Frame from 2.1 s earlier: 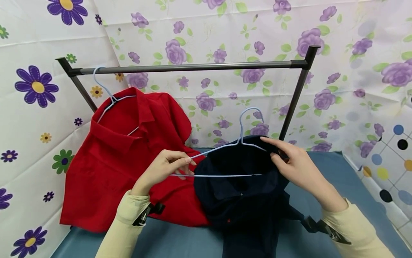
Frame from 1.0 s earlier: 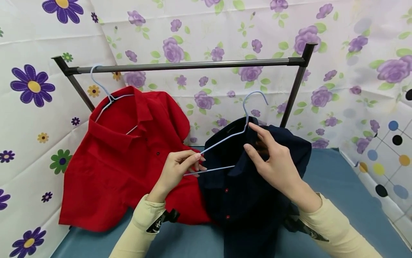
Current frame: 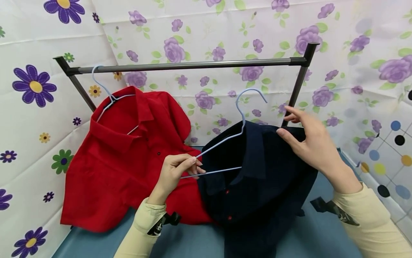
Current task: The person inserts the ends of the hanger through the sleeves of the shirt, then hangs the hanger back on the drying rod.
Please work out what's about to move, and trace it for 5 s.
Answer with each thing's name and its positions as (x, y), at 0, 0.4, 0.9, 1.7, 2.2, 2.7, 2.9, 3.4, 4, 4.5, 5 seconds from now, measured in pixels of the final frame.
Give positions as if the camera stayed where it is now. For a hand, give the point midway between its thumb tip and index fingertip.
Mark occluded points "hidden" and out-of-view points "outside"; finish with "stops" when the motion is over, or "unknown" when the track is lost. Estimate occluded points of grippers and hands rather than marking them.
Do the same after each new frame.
light blue wire hanger: (243, 132) (244, 136) (247, 140) (262, 147) (267, 142) (274, 141) (275, 139) (275, 137) (280, 138) (278, 144) (278, 146)
navy shirt with red buttons: (256, 188) (257, 189) (259, 192) (263, 198) (262, 198) (263, 198) (264, 198) (265, 196) (264, 195) (263, 197) (264, 198)
left hand: (195, 162) (196, 163) (198, 167) (210, 170) (210, 172) (197, 160) (197, 160) (215, 173) (203, 168) (193, 170) (190, 167)
right hand: (276, 120) (269, 139) (267, 141) (262, 143) (262, 149) (268, 147) (269, 146) (271, 145) (274, 144) (273, 151) (275, 151)

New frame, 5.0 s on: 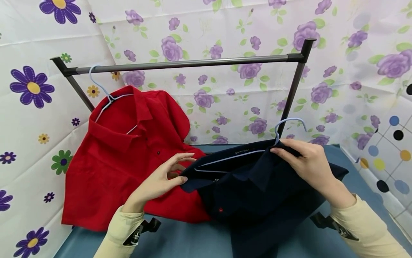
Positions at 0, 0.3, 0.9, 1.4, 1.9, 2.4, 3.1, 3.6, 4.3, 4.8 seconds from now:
light blue wire hanger: (276, 143) (277, 141) (278, 138) (285, 141) (280, 143) (274, 146) (278, 131) (275, 130) (268, 136) (263, 140)
navy shirt with red buttons: (263, 195) (264, 194) (265, 195) (265, 196) (264, 197) (260, 201) (254, 190) (254, 185) (253, 188) (248, 191)
left hand: (189, 165) (191, 165) (216, 176) (201, 161) (206, 164) (203, 157) (196, 142) (212, 139) (225, 149) (219, 159)
right hand: (273, 148) (273, 146) (273, 143) (280, 146) (276, 148) (267, 151) (270, 139) (268, 137) (263, 142) (258, 147)

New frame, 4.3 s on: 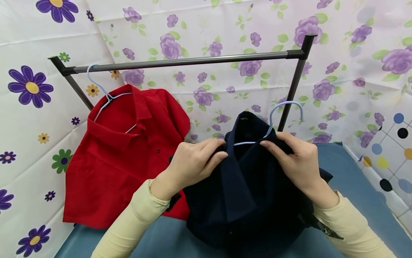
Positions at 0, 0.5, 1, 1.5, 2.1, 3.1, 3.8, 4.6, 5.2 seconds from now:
light blue wire hanger: (267, 135) (262, 139) (249, 138) (241, 136) (231, 141) (217, 123) (199, 94) (135, 62) (134, 49)
navy shirt with red buttons: (251, 188) (246, 190) (246, 191) (245, 192) (244, 201) (247, 187) (243, 155) (236, 120) (237, 114)
left hand: (223, 149) (218, 158) (206, 155) (200, 153) (190, 163) (179, 155) (169, 139) (135, 120) (139, 112)
right hand: (262, 141) (257, 146) (265, 143) (272, 146) (275, 157) (294, 150) (259, 188) (334, 135) (287, 151)

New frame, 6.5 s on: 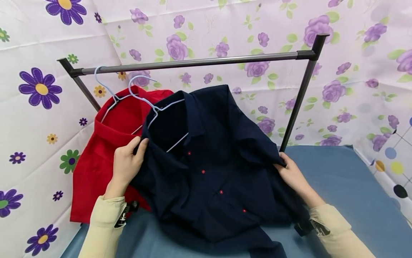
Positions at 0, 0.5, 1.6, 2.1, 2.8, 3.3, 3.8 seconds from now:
light blue wire hanger: (156, 110) (142, 89) (128, 96) (127, 96) (128, 96) (131, 97) hidden
navy shirt with red buttons: (212, 166) (205, 154) (189, 156) (187, 158) (182, 158) (178, 162) hidden
left hand: (141, 145) (131, 131) (119, 130) (119, 130) (120, 131) (122, 132) unknown
right hand: (267, 157) (264, 133) (240, 127) (236, 136) (227, 146) (217, 150) unknown

